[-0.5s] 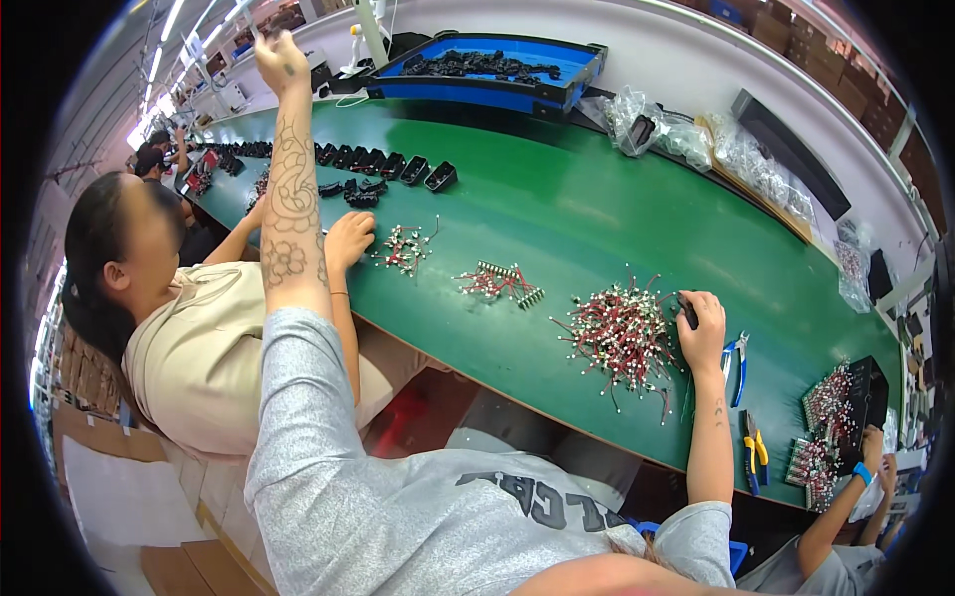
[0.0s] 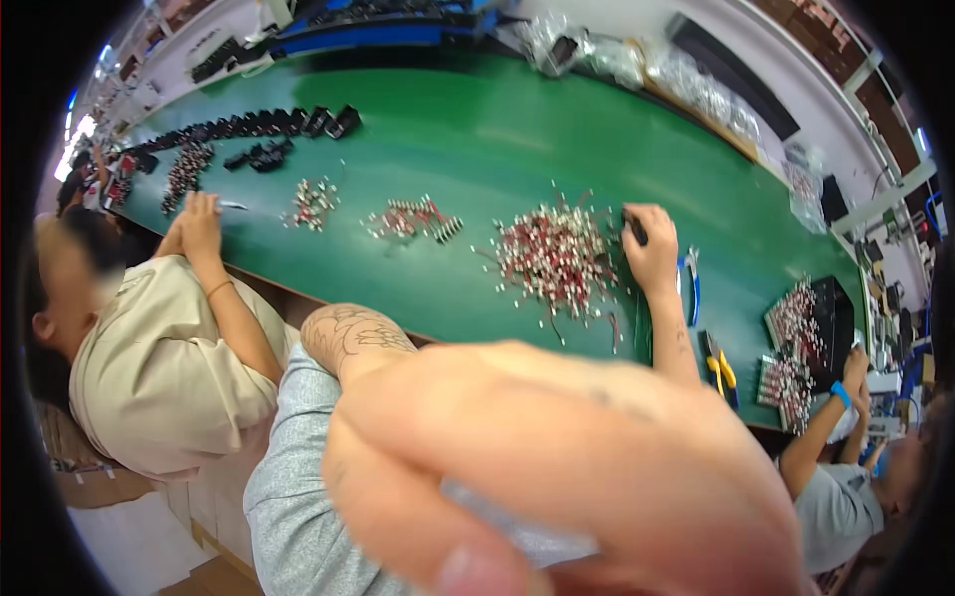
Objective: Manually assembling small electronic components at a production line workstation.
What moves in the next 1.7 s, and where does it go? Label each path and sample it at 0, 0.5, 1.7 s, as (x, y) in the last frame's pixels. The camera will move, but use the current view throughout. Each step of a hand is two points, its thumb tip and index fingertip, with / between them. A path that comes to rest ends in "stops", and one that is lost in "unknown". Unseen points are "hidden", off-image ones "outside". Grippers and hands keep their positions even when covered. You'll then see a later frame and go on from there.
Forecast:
left hand: (556, 485)/(610, 555) (430, 303)/(441, 301) (579, 190)/(605, 193)

